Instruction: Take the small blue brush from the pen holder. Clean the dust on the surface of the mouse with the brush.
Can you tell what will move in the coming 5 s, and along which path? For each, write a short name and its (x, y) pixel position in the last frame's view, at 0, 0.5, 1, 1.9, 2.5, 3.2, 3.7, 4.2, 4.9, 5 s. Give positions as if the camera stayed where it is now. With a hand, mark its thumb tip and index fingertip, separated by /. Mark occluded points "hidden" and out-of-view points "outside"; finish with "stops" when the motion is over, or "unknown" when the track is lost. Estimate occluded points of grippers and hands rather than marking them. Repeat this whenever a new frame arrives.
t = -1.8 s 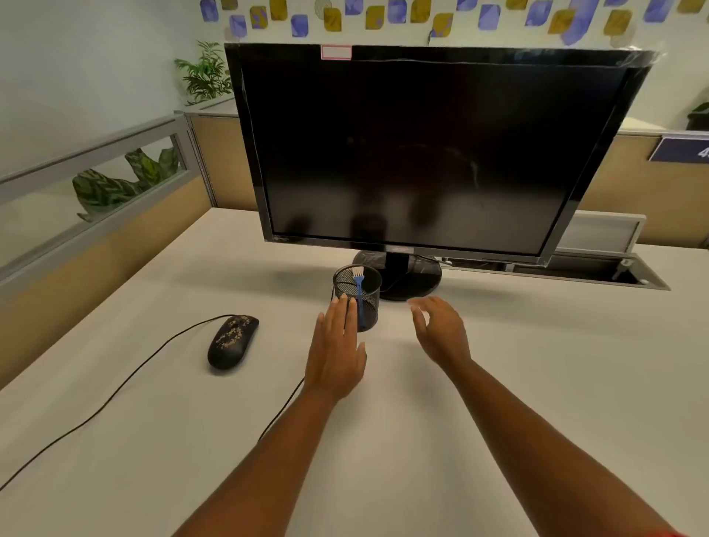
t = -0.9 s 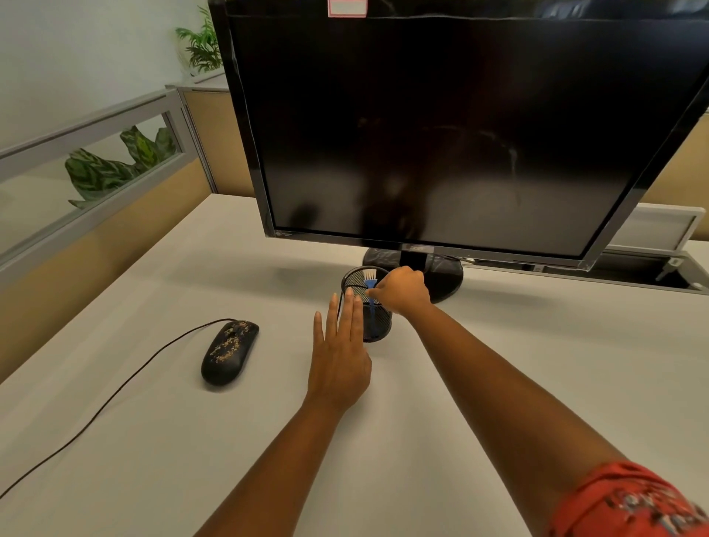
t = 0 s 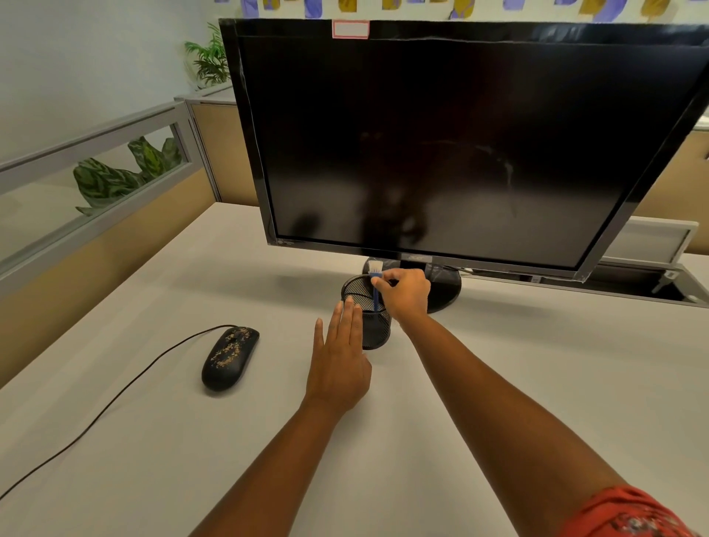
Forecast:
small blue brush: (377, 292) (398, 276) (372, 343) (341, 373) (327, 359) (314, 349) (311, 348) (312, 349) (275, 380) (258, 394)
black wired computer mouse: (229, 358) (229, 358) (229, 358) (229, 358) (229, 358) (228, 357) (232, 355) (228, 360) (177, 421) (153, 446)
left hand: (366, 344)/(356, 300) (367, 325)/(348, 289) (356, 340)/(353, 338) (308, 366)/(309, 364) (234, 376)/(213, 319) (226, 405)/(226, 318) (227, 399)/(236, 319) (233, 399)/(222, 322) (194, 470)/(149, 376) (176, 496)/(125, 395)
right hand: (374, 275)/(381, 274) (393, 275)/(390, 272) (372, 341)/(369, 337) (365, 365)/(358, 361) (355, 347)/(347, 348) (342, 341)/(332, 341) (338, 342)/(330, 341) (338, 342)/(331, 342) (304, 361)/(291, 366) (290, 371)/(276, 376)

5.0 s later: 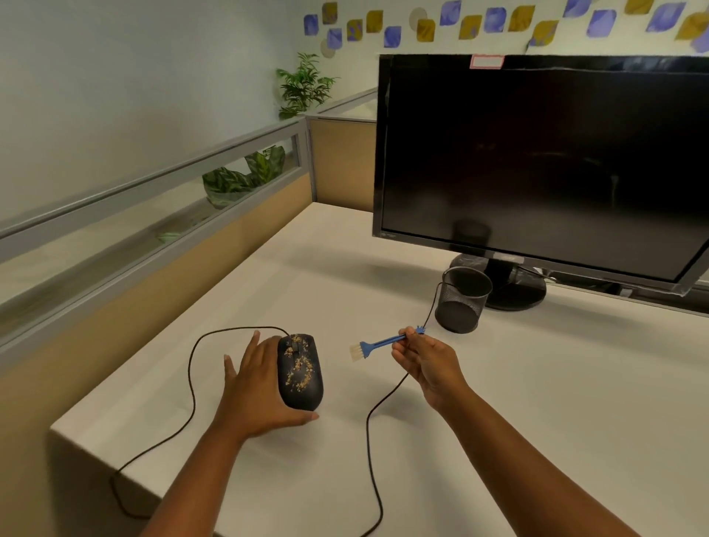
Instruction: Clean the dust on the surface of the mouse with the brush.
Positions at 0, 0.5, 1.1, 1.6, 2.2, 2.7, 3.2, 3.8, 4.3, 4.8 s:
small blue brush: (387, 341) (328, 398) outside outside outside outside outside outside (134, 530) (131, 526)
black wired computer mouse: (300, 371) (234, 471) outside outside outside outside outside outside outside outside
left hand: (317, 411)/(280, 330) (271, 515)/(190, 425) outside outside outside outside outside outside outside outside
right hand: (408, 329)/(397, 332) (346, 380)/(335, 389) (242, 512)/(234, 531) outside outside outside (139, 522)/(129, 532) (137, 516)/(129, 526) (155, 493)/(148, 499) (148, 491)/(143, 498)

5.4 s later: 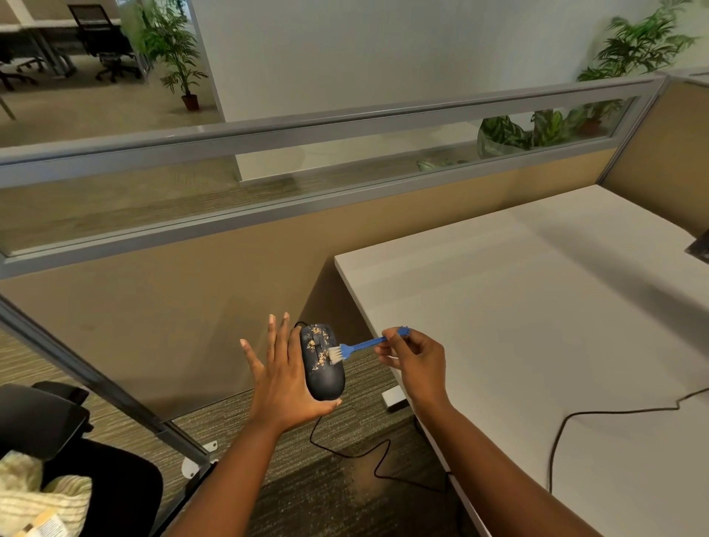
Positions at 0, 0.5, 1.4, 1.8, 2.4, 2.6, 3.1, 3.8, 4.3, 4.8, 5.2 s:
small blue brush: (369, 343) (373, 341) (372, 331) (375, 330) (369, 327) (377, 328) (379, 330) (371, 337) (367, 339) (357, 341) (357, 346)
right hand: (388, 332)/(381, 332) (389, 331)/(384, 331) (391, 322)/(387, 322) (394, 321)/(389, 320) (389, 319)/(382, 317) (397, 320)/(392, 318) (398, 320)/(393, 318) (391, 326)/(386, 325) (385, 328)/(379, 328) (374, 328)/(370, 331) (374, 332)/(369, 334)

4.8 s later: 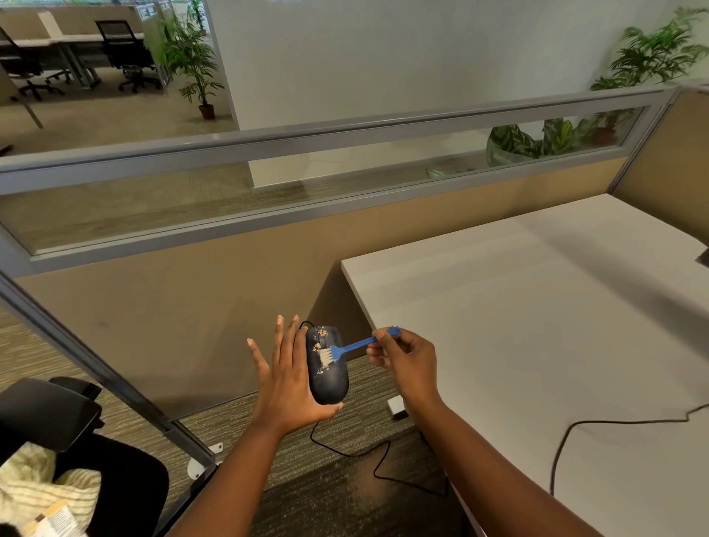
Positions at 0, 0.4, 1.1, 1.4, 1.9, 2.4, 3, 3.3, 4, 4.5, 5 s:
small blue brush: (360, 343) (360, 347) (353, 355) (364, 344) (367, 346) (352, 350) (343, 367) (341, 359) (342, 374) (357, 348) (356, 351)
left hand: (346, 407)/(302, 326) (347, 402)/(306, 321) (349, 404)/(308, 322) (348, 403)/(305, 322) (347, 402)/(302, 320) (343, 403)/(299, 323) (340, 399)/(294, 326) (340, 403)/(297, 329) (335, 401)/(287, 330) (336, 401)/(289, 325) (337, 399)/(290, 323)
right hand: (377, 331)/(373, 333) (377, 334)/(372, 336) (370, 338)/(365, 340) (381, 330)/(376, 332) (381, 331)/(377, 332) (360, 351)/(353, 345) (350, 370)/(339, 363) (350, 363)/(338, 356) (349, 372)/(339, 367) (367, 338)/(361, 335) (368, 335)/(364, 335)

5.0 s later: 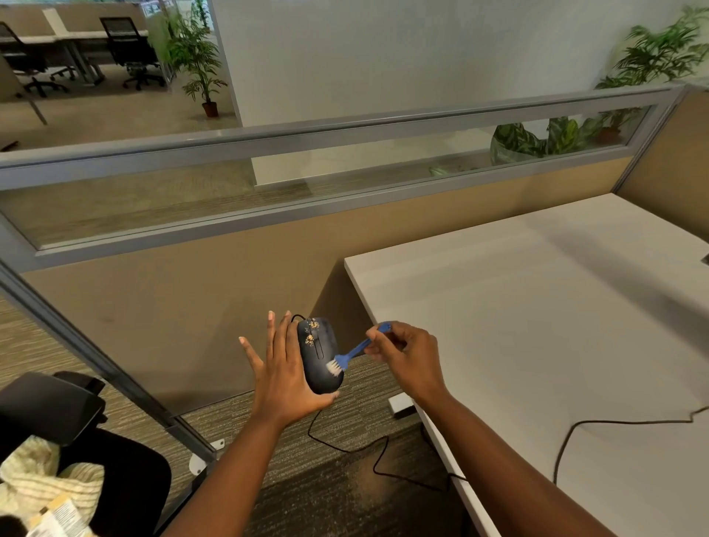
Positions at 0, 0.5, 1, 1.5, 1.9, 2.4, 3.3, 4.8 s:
small blue brush: (359, 348) (372, 322) (366, 325) (367, 325) (367, 330) (359, 330) (343, 329) (331, 360)
black wired computer mouse: (320, 355) (326, 367) (324, 377) (324, 380) (320, 379) (320, 376) (322, 378) (301, 367)
left hand: (339, 396)/(293, 319) (344, 411)/(304, 329) (341, 420)/(305, 335) (340, 423)/(306, 337) (337, 421)/(299, 337) (337, 416)/(299, 337) (337, 423)/(306, 336) (319, 408)/(274, 334)
right hand: (371, 332)/(367, 332) (388, 309)/(384, 309) (383, 312)/(379, 312) (379, 312)/(376, 313) (381, 315)/(377, 316) (375, 317)/(371, 319) (358, 318)/(356, 314) (344, 362)/(333, 356)

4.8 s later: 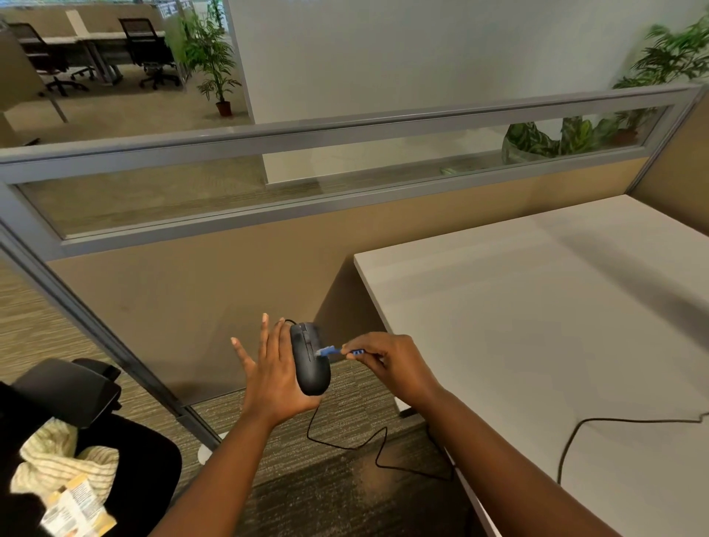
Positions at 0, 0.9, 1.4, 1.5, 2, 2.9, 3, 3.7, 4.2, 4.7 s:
small blue brush: (340, 351) (353, 346) (347, 320) (343, 320) (339, 323) (352, 321) (349, 322) (357, 319) stops
black wired computer mouse: (310, 359) (310, 356) (324, 365) (323, 366) (320, 367) (331, 372) stops
left hand: (327, 399)/(284, 326) (328, 398)/(287, 324) (335, 409)/(299, 335) (335, 408)/(297, 336) (332, 408)/(296, 335) (344, 415)/(311, 331) stops
right hand: (352, 353)/(342, 347) (361, 338)/(352, 338) (357, 319)/(346, 319) (353, 322)/(342, 320) (352, 323)/(341, 323) (366, 322)/(354, 317) (366, 323)/(353, 318) (368, 316)/(360, 313) stops

